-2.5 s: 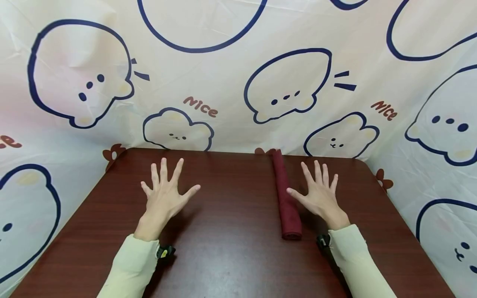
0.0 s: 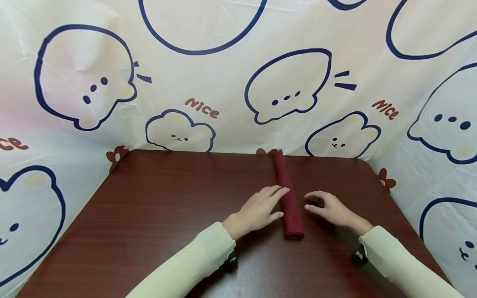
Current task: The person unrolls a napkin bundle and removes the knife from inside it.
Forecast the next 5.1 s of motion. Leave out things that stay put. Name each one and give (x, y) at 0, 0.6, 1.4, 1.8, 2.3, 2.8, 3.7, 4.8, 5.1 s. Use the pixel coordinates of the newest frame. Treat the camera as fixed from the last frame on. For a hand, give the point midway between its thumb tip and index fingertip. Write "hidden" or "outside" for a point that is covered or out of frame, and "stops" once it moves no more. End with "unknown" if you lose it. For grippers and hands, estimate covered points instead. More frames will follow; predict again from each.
burgundy cloth napkin: (288, 195) (286, 190) (281, 191) (280, 191) (278, 191) (278, 192) (276, 193) (273, 194) (272, 191)
left hand: (282, 201) (294, 212) (282, 213) (280, 213) (277, 214) (275, 214) (273, 215) (272, 210) (284, 212)
right hand: (300, 201) (300, 204) (294, 211) (288, 223) stops

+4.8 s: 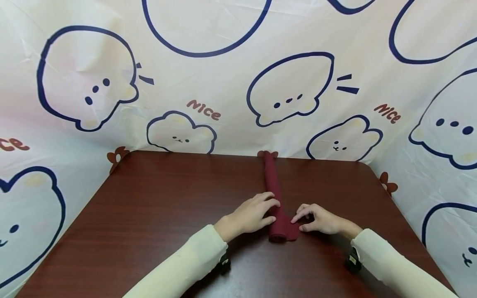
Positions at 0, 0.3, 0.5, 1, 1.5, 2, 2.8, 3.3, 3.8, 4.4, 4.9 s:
burgundy cloth napkin: (274, 196) (273, 193) (273, 194) (271, 194) (270, 197) (265, 202) (264, 204) (264, 205) (264, 208) (262, 207) (259, 207)
left hand: (273, 213) (286, 215) (283, 217) (278, 218) (272, 219) (259, 217) (253, 217) (258, 208) (263, 214) (256, 214) (246, 212)

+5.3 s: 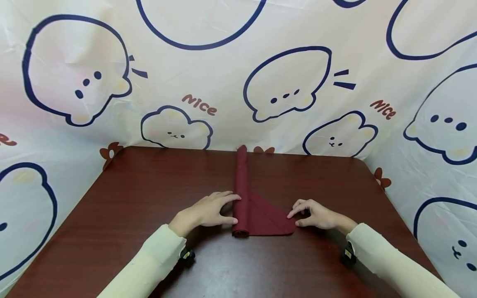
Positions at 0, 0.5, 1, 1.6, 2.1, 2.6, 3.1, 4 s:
burgundy cloth napkin: (252, 204) (253, 203) (253, 203) (251, 203) (248, 203) (244, 203) stops
left hand: (235, 210) (249, 203) (248, 211) (241, 210) (234, 208) (227, 208) (220, 209) (223, 201)

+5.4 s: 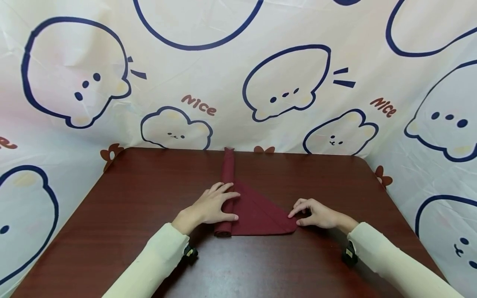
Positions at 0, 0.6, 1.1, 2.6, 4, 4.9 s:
burgundy cloth napkin: (243, 204) (240, 203) (239, 203) (235, 202) (228, 202) (227, 202)
left hand: (235, 206) (227, 207) (219, 205) (222, 204) (202, 206) (210, 208)

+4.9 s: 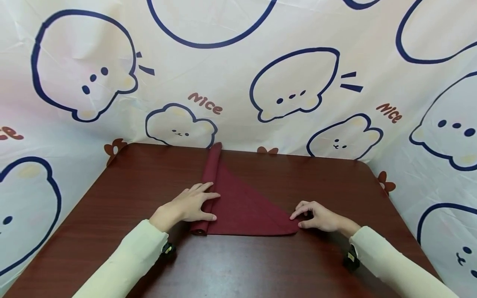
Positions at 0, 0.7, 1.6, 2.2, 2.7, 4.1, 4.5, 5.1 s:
burgundy cloth napkin: (230, 202) (228, 201) (224, 201) (223, 201) (224, 202) (222, 202) stops
left hand: (213, 207) (202, 203) (192, 204) (192, 203) (199, 202) (192, 205) (188, 205) (182, 204)

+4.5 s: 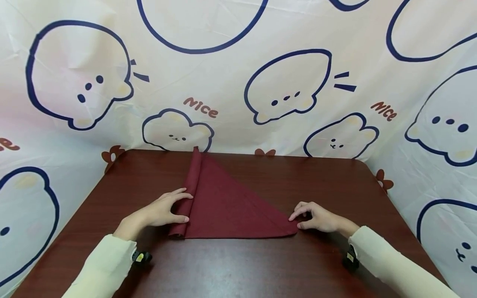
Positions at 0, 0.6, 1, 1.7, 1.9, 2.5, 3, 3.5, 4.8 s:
left hand: (186, 209) (180, 208) (175, 209) (176, 208) (178, 205) (188, 211) (183, 213) (174, 211) (164, 210)

